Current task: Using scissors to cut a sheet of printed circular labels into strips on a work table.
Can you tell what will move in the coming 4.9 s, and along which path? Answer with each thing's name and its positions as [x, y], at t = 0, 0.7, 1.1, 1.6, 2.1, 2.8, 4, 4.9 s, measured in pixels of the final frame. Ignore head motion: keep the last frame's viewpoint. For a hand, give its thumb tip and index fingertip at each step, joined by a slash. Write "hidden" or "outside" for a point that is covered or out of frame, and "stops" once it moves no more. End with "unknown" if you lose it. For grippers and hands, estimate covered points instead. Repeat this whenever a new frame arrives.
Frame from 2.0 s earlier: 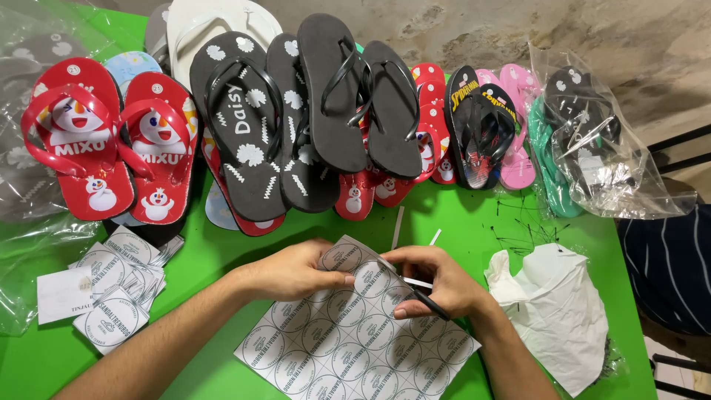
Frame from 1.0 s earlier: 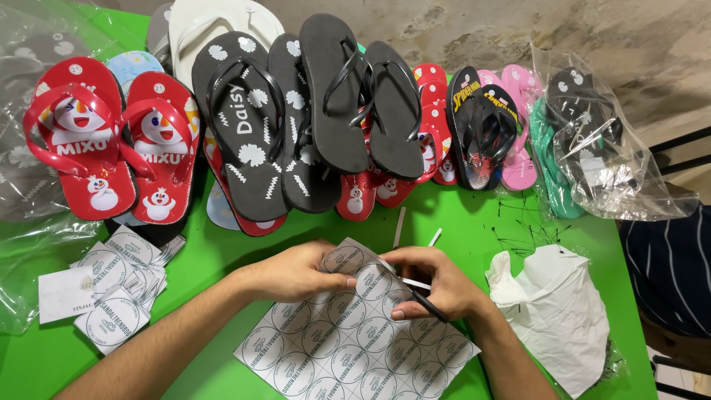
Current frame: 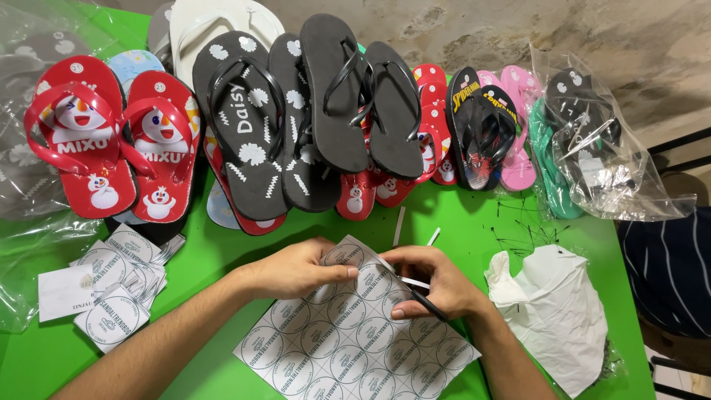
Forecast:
left hand: [358, 272]/[352, 292] [360, 270]/[346, 291] [359, 271]/[347, 292] [358, 272]/[349, 293] [357, 271]/[337, 294] [358, 269]/[340, 298] [347, 263]/[345, 290] [359, 264]/[344, 296]

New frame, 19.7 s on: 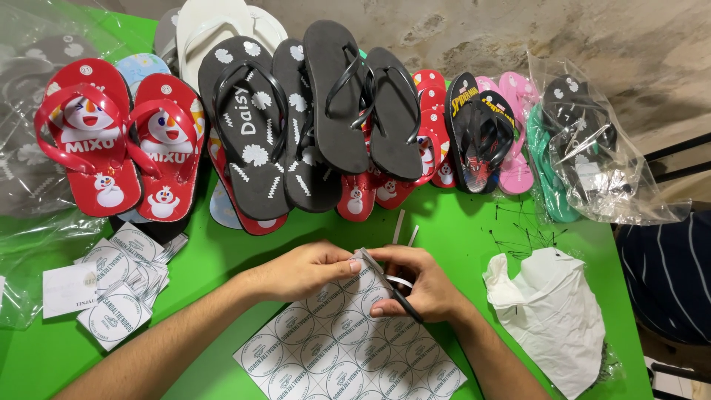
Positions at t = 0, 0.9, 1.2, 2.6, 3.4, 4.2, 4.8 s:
right hand: [368, 316]/[360, 257] [368, 315]/[359, 255] [368, 315]/[359, 255] [368, 313]/[360, 254] [366, 317]/[358, 257] [368, 318]/[359, 259] [372, 305]/[368, 244]

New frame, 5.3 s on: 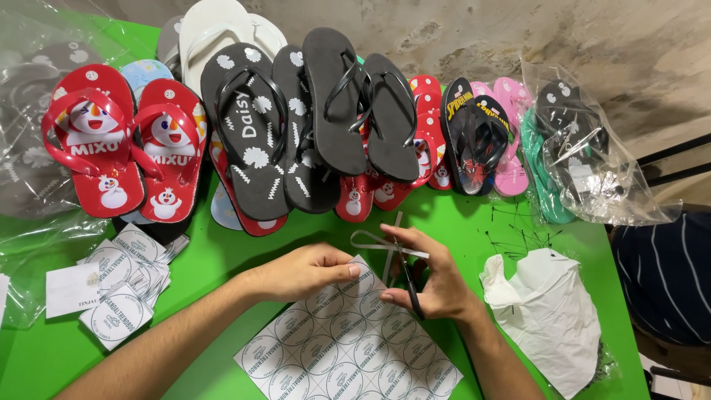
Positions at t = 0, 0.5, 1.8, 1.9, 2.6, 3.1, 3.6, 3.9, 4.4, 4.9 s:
sheet of printed circular labels: [349, 347] [350, 350] [353, 352] [352, 352] [396, 226] [349, 195] [312, 132] [338, 150] [325, 170] [321, 158]
black-handled scissors: [405, 272] [416, 275] [428, 262] [433, 254] [445, 249] [453, 245] [450, 256] [440, 260] [429, 265] [423, 266]
thin white paper strip: [383, 246] [393, 262] [388, 242] [386, 247] [395, 313] stops
left hand: [359, 272]/[332, 289] [359, 273]/[338, 291] [363, 269]/[361, 290] [363, 270]/[342, 293] [275, 206]/[295, 222] [258, 208]/[260, 169] [228, 189]/[209, 152] [323, 237]/[319, 263] [358, 252]/[363, 292] [367, 235]/[354, 283]
right hand: [376, 296]/[381, 228] [389, 298]/[387, 231] [404, 276]/[402, 212] [406, 257]/[416, 204] [453, 227]/[451, 202] [459, 244]/[434, 206] [453, 261]/[425, 229] [442, 273]/[410, 229] [419, 278]/[396, 232] [399, 274]/[407, 245]

